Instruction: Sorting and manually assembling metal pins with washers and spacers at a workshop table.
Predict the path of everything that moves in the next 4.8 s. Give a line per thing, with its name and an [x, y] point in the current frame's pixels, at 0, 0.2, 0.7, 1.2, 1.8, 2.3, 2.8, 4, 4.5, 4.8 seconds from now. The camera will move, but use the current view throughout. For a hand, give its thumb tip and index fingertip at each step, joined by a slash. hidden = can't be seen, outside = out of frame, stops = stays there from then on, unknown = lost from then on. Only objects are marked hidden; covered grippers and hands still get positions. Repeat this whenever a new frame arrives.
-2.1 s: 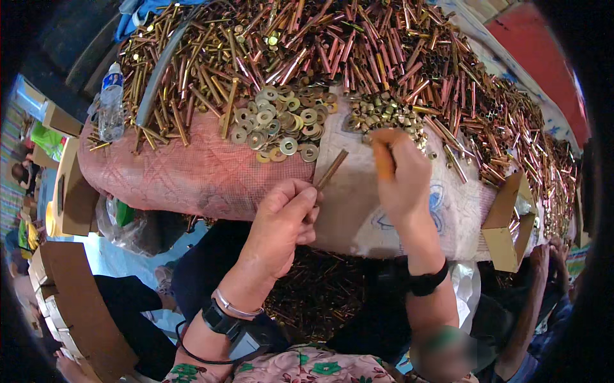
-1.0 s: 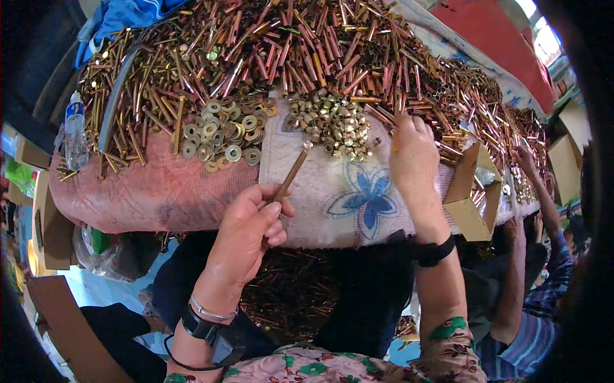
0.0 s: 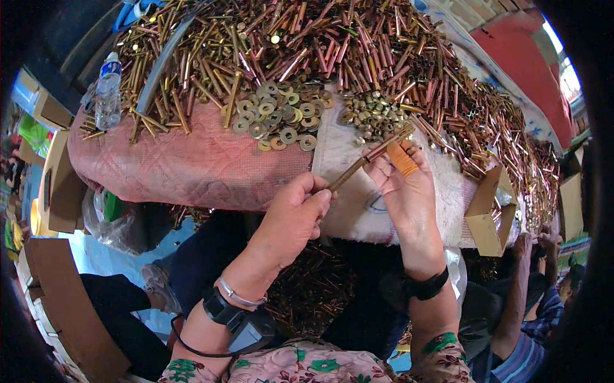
brass bolt: [344, 177] [341, 179] [338, 178] [340, 180] [328, 173] [330, 180] [334, 189] [340, 225] [325, 256] hidden
copper-coloured sleeve: [389, 144] [385, 144] [382, 144] [360, 161] [329, 172] [332, 177] [339, 186] [344, 224] [328, 255] hidden
small brass cone nut: hidden hidden hidden hidden hidden [354, 159] [358, 173] [363, 218] [346, 247] hidden
left hand: [329, 192]/[333, 194] [327, 193]/[331, 195] [320, 192]/[324, 191] [327, 184]/[332, 185] [319, 186]/[328, 187] [322, 187]/[321, 191] [326, 195]/[327, 197] [330, 230]/[331, 230] [316, 260]/[316, 259] [307, 259]/[307, 246]
right hand: [397, 150]/[393, 140] [394, 149]/[391, 139] [391, 147]/[389, 137] [360, 171]/[358, 162] [368, 148]/[365, 134] [362, 158]/[357, 150] [359, 170]/[360, 169] [367, 212]/[366, 219] [349, 232]/[352, 236] [359, 199]/[362, 196]

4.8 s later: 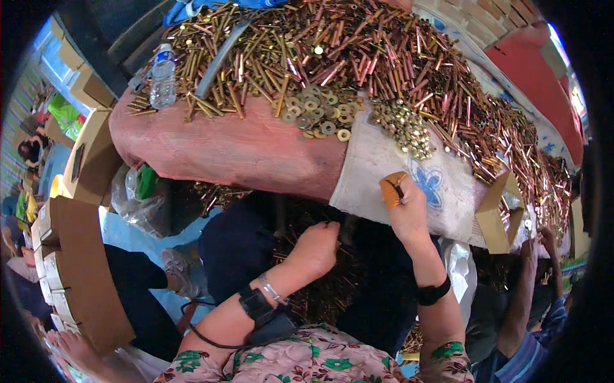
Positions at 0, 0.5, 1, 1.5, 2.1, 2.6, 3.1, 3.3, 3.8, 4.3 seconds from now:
brass bolt: [282, 95] [282, 95] [283, 102] [269, 99] [340, 164] [350, 171] [370, 166] [377, 167] [383, 170] [373, 165]
flat metal washer: hidden hidden hidden hidden [350, 146] [352, 169] hidden hidden hidden hidden
copper-coloured sleeve: hidden hidden hidden hidden hidden hidden hidden hidden [450, 141] [420, 158]
left hand: [336, 240]/[336, 229] [283, 116]/[274, 111] [268, 110]/[262, 107] [266, 96]/[264, 98] [332, 173]/[342, 168] [345, 175]/[350, 173] [365, 180]/[366, 184] [372, 184]/[372, 190] [375, 189]/[378, 192] [367, 184]/[373, 185]
right hand: [385, 186]/[387, 184] [347, 138]/[353, 130] [345, 145]/[354, 137] [345, 145]/[354, 138] [352, 151]/[347, 146] [356, 177]/[355, 175] [438, 150]/[438, 146] [444, 140]/[444, 132] [450, 139]/[452, 133] [429, 164]/[420, 151]

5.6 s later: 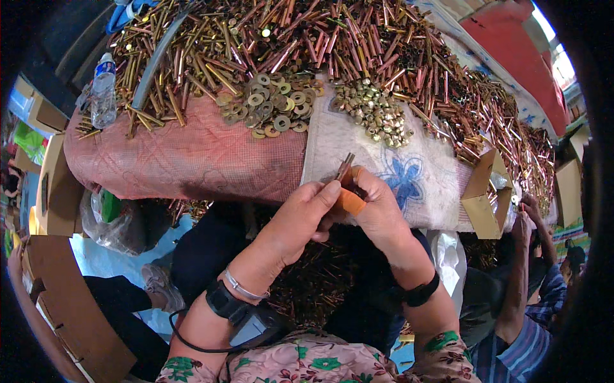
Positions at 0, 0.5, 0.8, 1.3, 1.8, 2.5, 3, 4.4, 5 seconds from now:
brass bolt: [337, 179] [335, 174] [330, 168] [341, 179] [342, 181] [336, 186] [341, 196] [323, 309] [317, 306]
copper-coloured sleeve: [342, 169] [338, 172] [332, 165] [344, 176] [344, 179] [341, 183] [346, 194] [326, 308] [322, 305]
small brass cone nut: hidden hidden [373, 137] [365, 158] [364, 163] [359, 172] [364, 186] [347, 299] [338, 297]
left hand: [337, 182]/[342, 199] [329, 186]/[333, 189] [325, 184]/[328, 188] [332, 189]/[333, 193] [333, 192]/[332, 197] [328, 197]/[325, 198] [330, 206]/[326, 207] [312, 317]/[308, 314] [310, 314]/[306, 311]
right hand: [337, 190]/[335, 189] [382, 141]/[385, 134] [378, 144]/[384, 136] [378, 159]/[373, 146] [367, 168]/[365, 151] [368, 167]/[364, 165] [370, 179]/[368, 178] [350, 295]/[349, 296] [342, 292]/[339, 289]

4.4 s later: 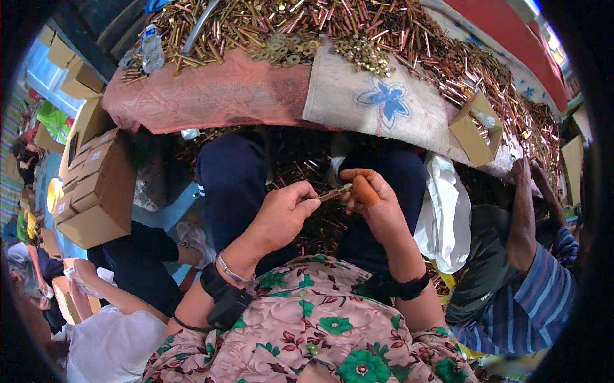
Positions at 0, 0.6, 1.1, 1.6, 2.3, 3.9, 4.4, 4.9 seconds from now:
brass bolt: [327, 196] [322, 198] [313, 178] hidden hidden hidden hidden hidden
copper-coloured sleeve: [330, 195] [326, 197] [317, 176] hidden hidden hidden hidden hidden
small brass cone nut: [348, 188] [341, 192] [332, 169] hidden hidden hidden hidden hidden
brass bolt: hidden hidden hidden hidden hidden [306, 64] [312, 74] [318, 67]
left hand: [317, 204]/[313, 204] [316, 204]/[312, 204] [305, 187]/[303, 187] [291, 147]/[288, 132] [266, 62]/[264, 61] [296, 73]/[301, 79] [306, 77]/[311, 83] [311, 73]/[313, 79]
right hand: [350, 180]/[350, 186] [344, 183]/[342, 185] [345, 160]/[338, 164] [349, 116]/[344, 116] [299, 73]/[301, 61] [323, 52]/[324, 51] [321, 61]/[323, 56] [331, 60]/[334, 57]

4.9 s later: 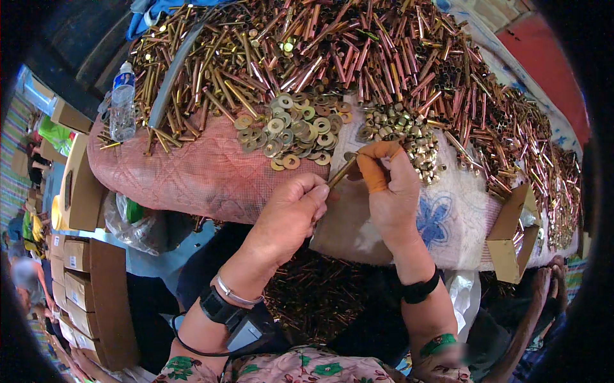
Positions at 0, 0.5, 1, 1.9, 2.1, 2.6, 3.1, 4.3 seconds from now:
brass bolt: [340, 174] [336, 168] [345, 163] [353, 167] [345, 166] [358, 170] [344, 159] [365, 194]
flat metal washer: [350, 157] [326, 191] hidden hidden hidden hidden hidden hidden
copper-coloured sleeve: hidden hidden hidden hidden hidden [441, 107] [370, 189] [404, 165]
left hand: [328, 186]/[329, 195] [321, 169]/[327, 183] [332, 185]/[335, 181] [348, 194]/[357, 183] [345, 189]/[352, 181] [351, 191]/[359, 190] [347, 176]/[347, 182] [352, 206]/[354, 209]
right hand: [361, 161]/[366, 156] [333, 206]/[333, 194] [394, 174]/[406, 174] [391, 170]/[397, 160] [389, 172]/[394, 162] [440, 135]/[437, 120] [380, 193]/[381, 179] [414, 166]/[412, 155]

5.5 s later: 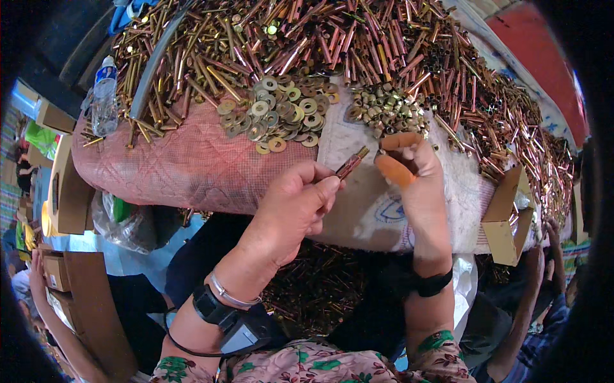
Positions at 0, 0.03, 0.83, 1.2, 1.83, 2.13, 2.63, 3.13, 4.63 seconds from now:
brass bolt: [346, 169] [346, 168] [350, 183] [352, 187] [348, 186] [349, 186] [343, 189] [343, 197] hidden
copper-coloured sleeve: [349, 166] [349, 166] [354, 181] [355, 185] [352, 184] [354, 184] [348, 187] [348, 195] hidden
small brass cone nut: [382, 152] [383, 152] [375, 168] [379, 170] [372, 173] [374, 175] [366, 178] [366, 189] hidden
left hand: [336, 178]/[339, 184] [337, 178]/[340, 185] [340, 188]/[342, 196] [340, 193]/[341, 200] [339, 193]/[338, 197] [340, 193]/[339, 197] [333, 195]/[333, 199] [333, 206]/[333, 207] [247, 97]/[239, 94]
right hand: [379, 159]/[387, 148] [379, 160]/[387, 149] [377, 170]/[377, 158] [382, 170]/[379, 164] [379, 165]/[373, 166] [377, 164]/[377, 166] [369, 170]/[372, 172] [371, 173]/[373, 172] [351, 146]/[354, 130]

